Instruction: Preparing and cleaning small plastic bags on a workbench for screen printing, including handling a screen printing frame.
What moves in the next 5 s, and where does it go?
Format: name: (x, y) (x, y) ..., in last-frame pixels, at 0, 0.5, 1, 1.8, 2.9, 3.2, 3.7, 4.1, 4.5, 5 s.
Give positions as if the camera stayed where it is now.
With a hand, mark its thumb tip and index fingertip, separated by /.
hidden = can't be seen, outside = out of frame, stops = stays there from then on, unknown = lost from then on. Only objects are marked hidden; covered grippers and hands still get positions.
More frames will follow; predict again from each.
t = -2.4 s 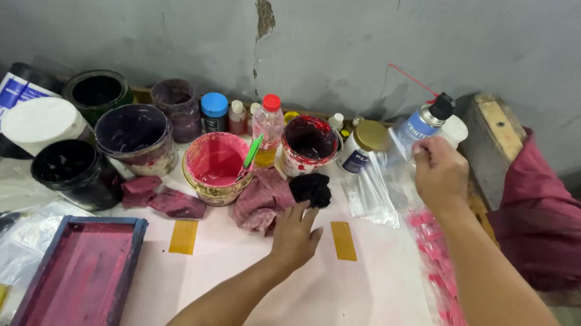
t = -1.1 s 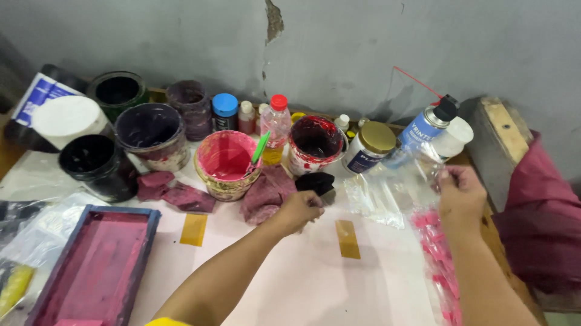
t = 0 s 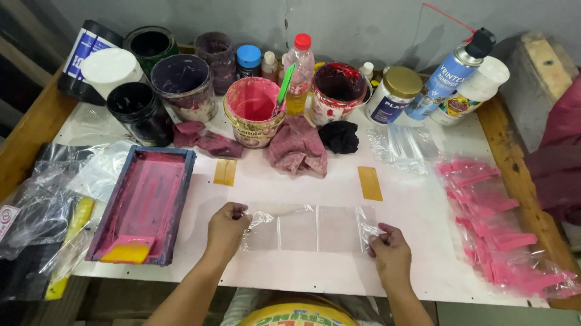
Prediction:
clear plastic bag strip: (310, 228) (311, 224) (312, 218) (305, 221) (325, 224) (324, 223) (339, 216) (338, 213) (323, 220) (307, 221)
clear plastic bag strip: hidden hidden hidden hidden (262, 140) (357, 68) (421, 136) (416, 137) hidden hidden
left hand: (249, 216)/(248, 210) (246, 209)/(244, 217) (246, 208)/(244, 217) (333, 226)/(327, 236) (245, 130)/(249, 140) (391, 49)/(393, 66) (422, 121)/(419, 118) (408, 145)/(412, 133) (294, 178)/(292, 165) (266, 206)/(253, 203)
right hand: (373, 238)/(378, 226) (380, 232)/(378, 228) (389, 222)/(382, 229) (360, 215)/(363, 227) (283, 246)/(299, 208) (285, 243)/(300, 208) (321, 225)/(314, 218) (317, 233)/(313, 222) (340, 236)/(342, 215) (346, 228)/(352, 212)

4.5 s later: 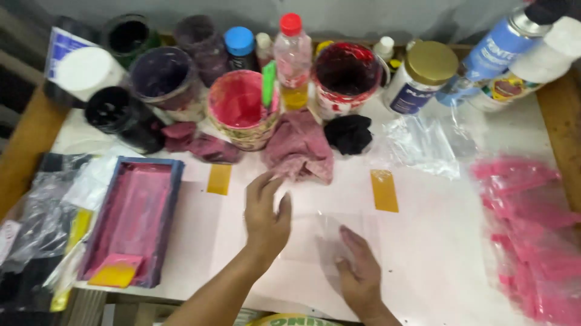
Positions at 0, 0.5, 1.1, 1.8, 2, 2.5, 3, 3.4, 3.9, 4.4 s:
clear plastic bag strip: (322, 237) (305, 236) (307, 240) (271, 225) (271, 241) (318, 215) (304, 233) (307, 239) (306, 233) (300, 228)
left hand: (285, 194)/(282, 179) (262, 216)/(249, 212) (253, 229)/(247, 233) (262, 259)/(243, 207) (290, 283)/(278, 211) (274, 252)/(269, 248) (238, 220)/(238, 214) (241, 237)/(237, 230) (241, 237)/(242, 233) (227, 222)/(228, 218)
right hand: (341, 256)/(343, 234) (348, 249)/(355, 231) (355, 245)/(368, 226) (277, 215)/(284, 218) (268, 198)/(276, 211) (373, 177)/(375, 188) (369, 245)/(367, 248) (373, 241)/(372, 246) (372, 233)/(374, 229) (371, 244)/(384, 230)

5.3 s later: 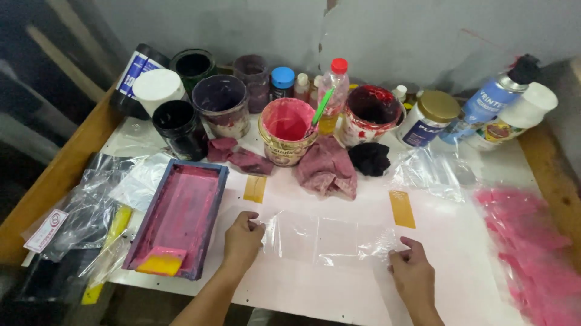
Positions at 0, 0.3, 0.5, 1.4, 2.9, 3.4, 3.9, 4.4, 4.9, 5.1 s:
right hand: (395, 254)/(401, 241) (395, 255)/(392, 241) (395, 257)/(390, 247) (397, 253)/(395, 240) (393, 245)/(390, 230) (396, 249)/(392, 238) (397, 245)/(402, 235) (394, 244)/(402, 234) (401, 245)/(406, 239) (421, 249)/(420, 244)

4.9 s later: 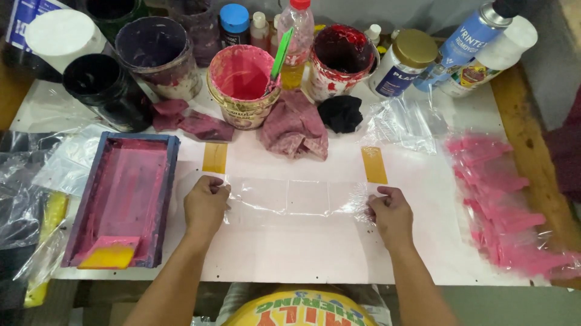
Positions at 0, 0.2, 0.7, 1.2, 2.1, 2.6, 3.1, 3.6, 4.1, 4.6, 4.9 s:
clear plastic bag strip: (298, 200) (300, 205) (308, 207) (242, 219) stops
small maroon rag: (206, 127) (206, 127) (206, 127) (206, 127) (207, 121) (208, 124) (209, 122) (237, 142) (305, 192) (314, 195) (326, 203)
left hand: (228, 189)/(223, 186) (229, 189)/(222, 186) (222, 188)/(216, 185) (224, 193)/(214, 185) (237, 146)/(220, 129) (223, 151)/(219, 135) (223, 135)/(212, 123) (225, 140)/(227, 149) (306, 192)/(307, 185) (317, 192)/(322, 187) (328, 199)/(329, 203)
right hand: (373, 200)/(378, 193) (393, 202)/(391, 196) (461, 224)/(416, 196) (452, 212)/(402, 191) (415, 180)/(375, 166) (394, 171)/(363, 156) (381, 181)/(349, 168) (387, 178)/(350, 163) (387, 173)/(342, 129) (401, 187)/(362, 137) (424, 157)/(369, 127)

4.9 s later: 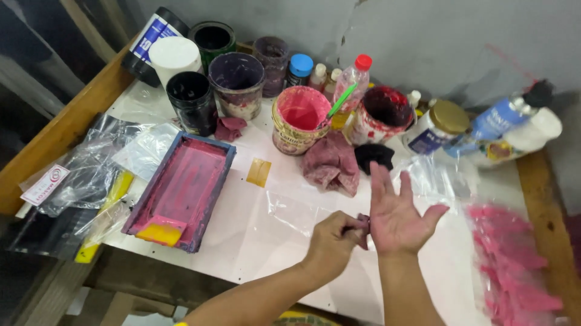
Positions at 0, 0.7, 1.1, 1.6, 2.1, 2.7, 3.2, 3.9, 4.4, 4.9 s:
clear plastic bag strip: (304, 216) (304, 216) (304, 216) (304, 216) (304, 216) (331, 221) (321, 222) (321, 224) (321, 226) (315, 221)
small maroon rag: (360, 226) (357, 208) (369, 221) (377, 202) (389, 222) (410, 257) (396, 253) (418, 276) (402, 271) (404, 270)
left hand: (359, 227)/(360, 230) (356, 216)/(359, 215) (359, 225)/(366, 223) (379, 216)/(382, 211) (392, 223)/(393, 219) (358, 268)/(360, 247) (349, 242)/(345, 245) stops
right hand: (451, 208)/(406, 172) (448, 228)/(412, 180) (465, 223)/(417, 181) (455, 235)/(413, 188) (422, 218)/(419, 199) (409, 264)/(414, 252) (398, 259)/(396, 253) (420, 282)/(415, 269) (405, 275)/(402, 270) (406, 275)/(399, 265)

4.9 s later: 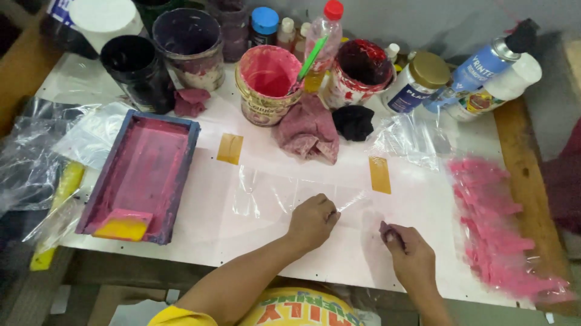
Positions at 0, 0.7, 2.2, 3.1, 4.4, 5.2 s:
clear plastic bag strip: (296, 197) (272, 189) (300, 196) stops
small maroon rag: (389, 233) (220, 124) (213, 122) stops
black cloth: (353, 122) (353, 122) (397, 218) (342, 259) (323, 249) (354, 252)
left hand: (336, 213)/(331, 217) (327, 214)/(327, 216) (346, 232)/(334, 213) (334, 210)/(328, 216) (331, 208)/(326, 214) (335, 211)/(329, 205)
right hand: (391, 237)/(384, 228) (234, 137)/(240, 119) (409, 228)/(403, 211) (350, 275)/(347, 246) (327, 266)/(325, 240) (376, 244)/(374, 213)

